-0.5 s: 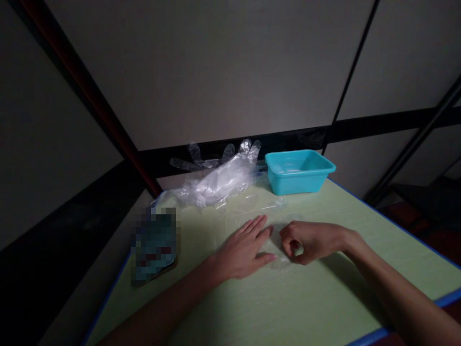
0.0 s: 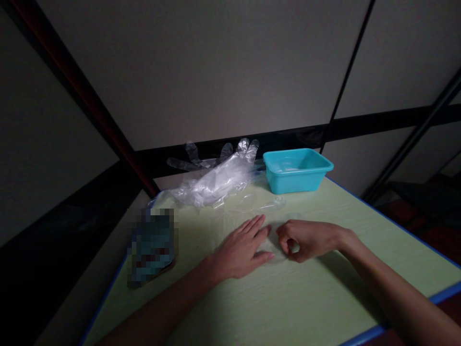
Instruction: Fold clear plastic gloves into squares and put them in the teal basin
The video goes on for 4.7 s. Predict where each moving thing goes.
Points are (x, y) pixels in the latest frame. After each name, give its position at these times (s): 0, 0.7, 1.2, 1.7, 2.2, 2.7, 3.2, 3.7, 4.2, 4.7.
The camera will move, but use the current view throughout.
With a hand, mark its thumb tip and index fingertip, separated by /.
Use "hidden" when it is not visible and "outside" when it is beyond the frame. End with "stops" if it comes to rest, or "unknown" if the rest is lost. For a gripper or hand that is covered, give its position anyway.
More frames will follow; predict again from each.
clear plastic glove: (256, 234) (258, 235) (260, 235) (260, 234) (261, 236) (263, 239) (264, 237) (263, 244) stops
left hand: (272, 258)/(270, 231) (272, 262)/(272, 229) (271, 261)/(272, 227) (271, 264)/(272, 228) (274, 232)/(270, 209) (278, 247)/(271, 219) unknown
right hand: (297, 256)/(291, 261) (311, 252)/(297, 241) (277, 267)/(273, 225) (295, 268)/(288, 221) (294, 268)/(288, 222) unknown

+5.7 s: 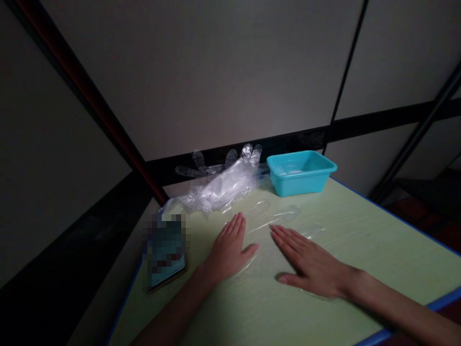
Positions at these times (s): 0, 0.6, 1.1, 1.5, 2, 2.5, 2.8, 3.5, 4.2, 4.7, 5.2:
left hand: (256, 246)/(247, 220) (255, 248)/(244, 218) (325, 267)/(305, 227) (288, 258)/(280, 226) (263, 261)/(257, 226) (264, 262)/(256, 227) (264, 264)/(256, 226) (234, 244)/(239, 226) (230, 228)/(234, 218) (229, 225)/(232, 221) (236, 227)/(241, 218)

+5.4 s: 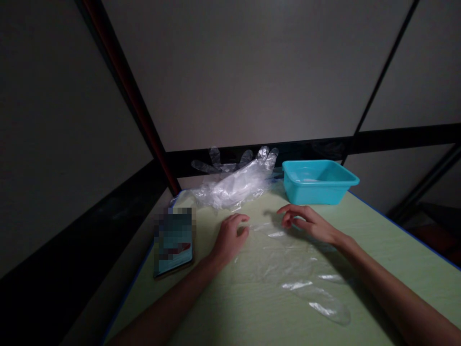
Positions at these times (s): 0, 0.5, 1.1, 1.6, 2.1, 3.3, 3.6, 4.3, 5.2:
left hand: (245, 228)/(251, 221) (266, 250)/(269, 230) (255, 234)/(259, 223) (254, 236)/(260, 219) (266, 250)/(265, 224) (263, 248)/(256, 223) (243, 240)/(238, 220) (246, 240)/(251, 223) (245, 242)/(241, 213)
right hand: (294, 223)/(278, 216) (284, 235)/(280, 237) (294, 241)/(289, 241) (294, 215)/(287, 215) (275, 253)/(265, 221) (274, 254)/(265, 222) (273, 254)/(265, 221) (274, 248)/(267, 218) (279, 261)/(271, 222)

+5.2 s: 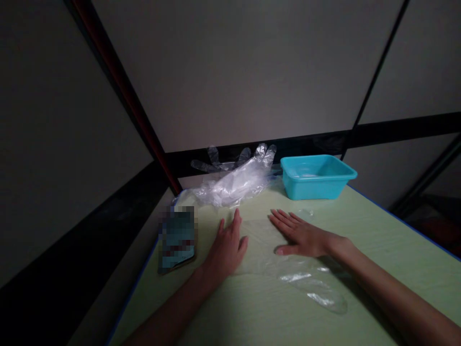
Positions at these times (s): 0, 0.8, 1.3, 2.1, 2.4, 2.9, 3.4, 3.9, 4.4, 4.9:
left hand: (245, 238)/(240, 210) (241, 235)/(238, 212) (255, 244)/(256, 218) (277, 279)/(287, 248) (276, 278)/(287, 248) (281, 292)/(301, 269) (283, 293)/(301, 272) (292, 312)/(305, 276) (315, 317)/(310, 263) (314, 318)/(311, 264)
right hand: (278, 256)/(270, 218) (287, 218)/(279, 208) (343, 299)/(341, 300) (310, 246)/(303, 249) (304, 235)/(294, 227) (308, 240)/(297, 236) (301, 244)/(292, 236) (304, 228)/(297, 224) (301, 227)/(294, 226) (302, 225)/(297, 223)

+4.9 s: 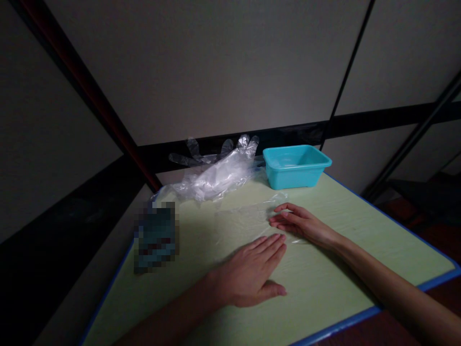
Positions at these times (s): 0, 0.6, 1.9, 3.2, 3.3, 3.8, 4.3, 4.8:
clear plastic glove: (255, 232) (255, 233) (257, 231) (265, 265) (266, 266) (269, 267) stops
left hand: (290, 297)/(289, 249) (279, 316)/(281, 253) (246, 317)/(254, 253) (280, 332)/(297, 315) (287, 341)/(305, 320) (245, 252)/(256, 231) (234, 233)/(241, 218) (231, 229)/(238, 215)
right hand: (281, 213)/(277, 212) (281, 213)/(277, 213) (291, 201)/(287, 202) (274, 236)/(258, 228) (272, 240)/(253, 231) (297, 221)/(278, 208) stops

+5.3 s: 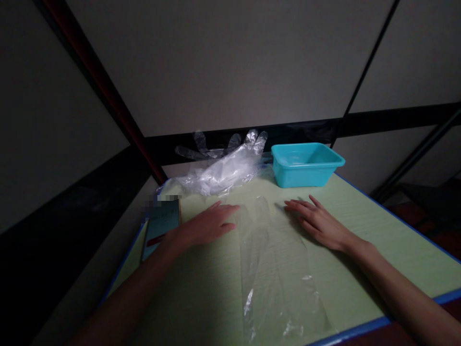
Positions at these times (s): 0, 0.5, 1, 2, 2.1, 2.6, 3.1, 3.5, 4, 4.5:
left hand: (235, 225)/(242, 210) (258, 225)/(273, 220) (262, 219)/(282, 223) (240, 201)/(264, 213) (246, 204)/(269, 218) (253, 211)/(276, 227) (237, 197)/(259, 207) (251, 210)/(274, 225) (246, 205)/(275, 221) (241, 198)/(271, 214)
right hand: (302, 222)/(284, 207) (298, 215)/(283, 204) (288, 218)/(277, 213) (297, 209)/(288, 203) (296, 211)/(286, 206) (290, 216)/(280, 213) (298, 209)/(288, 204) (292, 216)/(281, 213) (296, 250)/(296, 260) (325, 338)/outside

